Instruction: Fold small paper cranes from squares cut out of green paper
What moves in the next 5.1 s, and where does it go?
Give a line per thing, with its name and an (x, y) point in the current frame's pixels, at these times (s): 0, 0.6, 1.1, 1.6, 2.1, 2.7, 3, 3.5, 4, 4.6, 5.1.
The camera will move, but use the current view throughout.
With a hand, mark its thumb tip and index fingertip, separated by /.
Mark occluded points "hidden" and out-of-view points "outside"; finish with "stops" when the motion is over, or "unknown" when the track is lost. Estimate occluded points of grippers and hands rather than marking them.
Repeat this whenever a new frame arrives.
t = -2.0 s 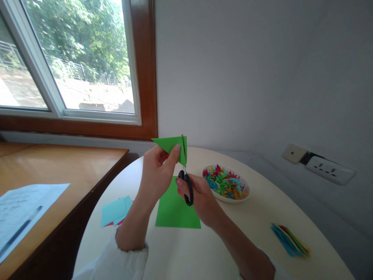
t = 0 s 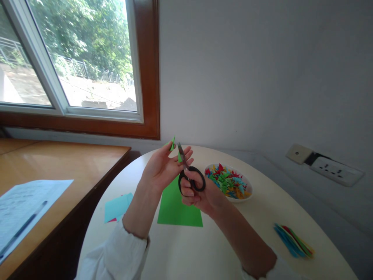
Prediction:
black-handled scissors: (186, 169) (199, 166) (188, 196) (191, 198) stops
small folded green paper square: (173, 145) (166, 144) (169, 144) (175, 147) (183, 151) (175, 144) (173, 141) (171, 140) (206, 170) (201, 215) (198, 217)
narrow green paper strip: (180, 157) (171, 154) (177, 155) (184, 158) (190, 161) (263, 185) (295, 228) (296, 234) hidden hidden hidden
left hand: (173, 142)/(175, 147) (167, 141)/(167, 143) (171, 141)/(172, 146) (176, 144)/(176, 150) (184, 150)/(186, 154) (178, 142)/(177, 148) (177, 140)/(175, 145) (177, 139)/(172, 143) (213, 171)/(204, 180) (209, 214)/(190, 221) (206, 218)/(191, 229)
right hand: (181, 169)/(188, 185) (190, 171)/(200, 182) (193, 202)/(194, 196) (194, 182)/(194, 186) (193, 163)/(196, 175) (271, 197)/(270, 201) (306, 238)/(307, 246) (302, 240)/(322, 260) (297, 209)/(313, 229) (205, 206)/(206, 213) (205, 216)/(202, 219)

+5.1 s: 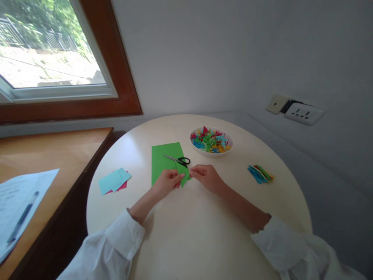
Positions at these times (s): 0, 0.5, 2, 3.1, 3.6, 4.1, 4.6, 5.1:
small folded green paper square: (183, 174) (185, 178) (184, 180) (185, 187) (191, 193) stops
left hand: (189, 173)/(178, 185) (186, 170)/(183, 184) (185, 175)/(181, 171) (183, 187)/(183, 176) (184, 196)/(187, 198) (189, 205)/(189, 202) (187, 197)/(187, 204) (186, 196)/(184, 204)
right hand: (189, 172)/(187, 175) (188, 180)/(189, 185) (192, 174)/(194, 179) (193, 187)/(191, 192) (198, 193)/(196, 199) (200, 195)/(199, 198) (196, 191)/(201, 198) (195, 190)/(200, 195)

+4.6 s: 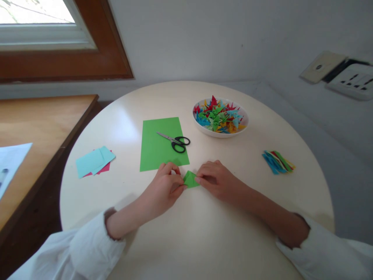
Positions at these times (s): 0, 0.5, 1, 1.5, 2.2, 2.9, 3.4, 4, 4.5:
left hand: (184, 185)/(183, 192) (182, 183)/(179, 191) (182, 181)/(178, 191) (182, 182)/(177, 192) (181, 182)/(186, 176) (182, 182)/(189, 174) (181, 183)/(189, 174) (181, 183)/(189, 174) (177, 176)/(190, 173)
right hand: (196, 178)/(200, 186) (194, 176)/(199, 182) (194, 174)/(199, 180) (194, 174)/(199, 180) (195, 175)/(198, 180) (193, 176)/(197, 175) (199, 178)/(206, 171) (211, 191)/(196, 186) (191, 199)/(187, 187)

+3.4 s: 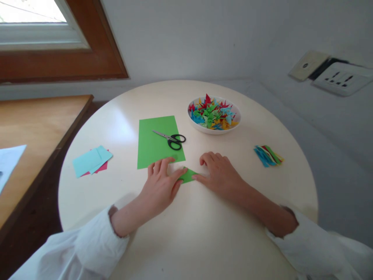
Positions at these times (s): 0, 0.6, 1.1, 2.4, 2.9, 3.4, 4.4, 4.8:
small folded green paper square: (188, 177) (188, 176) (187, 176) (192, 176) (193, 174) (195, 167) (192, 169) (180, 162)
left hand: (178, 179)/(185, 170) (178, 179)/(185, 170) (174, 173)/(186, 170) (188, 180)/(190, 175) (179, 176)/(186, 178) (180, 173)/(187, 171) (182, 174)/(182, 175) (174, 165)/(175, 165)
right hand: (195, 174)/(201, 167) (206, 186)/(192, 181) (188, 194)/(183, 183) (196, 181)/(196, 170) (195, 189)/(191, 175) (203, 183)/(196, 164) (201, 176)/(196, 171) (186, 167)/(181, 167)

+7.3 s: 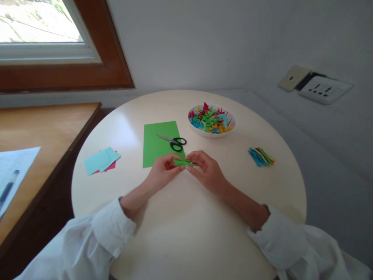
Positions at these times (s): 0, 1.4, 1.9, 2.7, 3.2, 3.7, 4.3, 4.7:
left hand: (188, 166)/(183, 163) (189, 169)/(179, 152) (190, 170)/(180, 155) (186, 169)/(182, 174) (187, 165)/(182, 166) (187, 164)/(181, 167) (188, 164)/(183, 168) (191, 171)/(183, 177)
right hand: (186, 167)/(188, 159) (188, 164)/(191, 159) (185, 167)/(189, 159) (185, 167)/(189, 159) (189, 162)/(188, 152) (188, 164)/(188, 157) (189, 161)/(193, 168) (188, 162)/(189, 167)

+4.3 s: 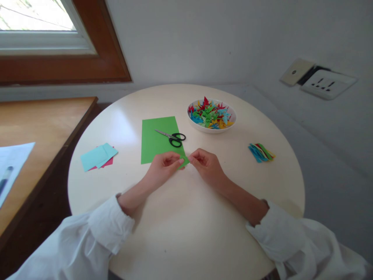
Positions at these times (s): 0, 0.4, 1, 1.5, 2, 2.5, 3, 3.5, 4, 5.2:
left hand: (187, 160)/(182, 164) (190, 167)/(182, 173) (186, 159)/(179, 168) (187, 158)/(181, 151) (183, 158)/(180, 157) (183, 160)/(182, 161) stops
right hand: (188, 157)/(192, 163) (187, 158)/(188, 163) (185, 162)/(183, 151) (188, 160)/(185, 154) (188, 160)/(186, 155) (188, 159)/(186, 157) stops

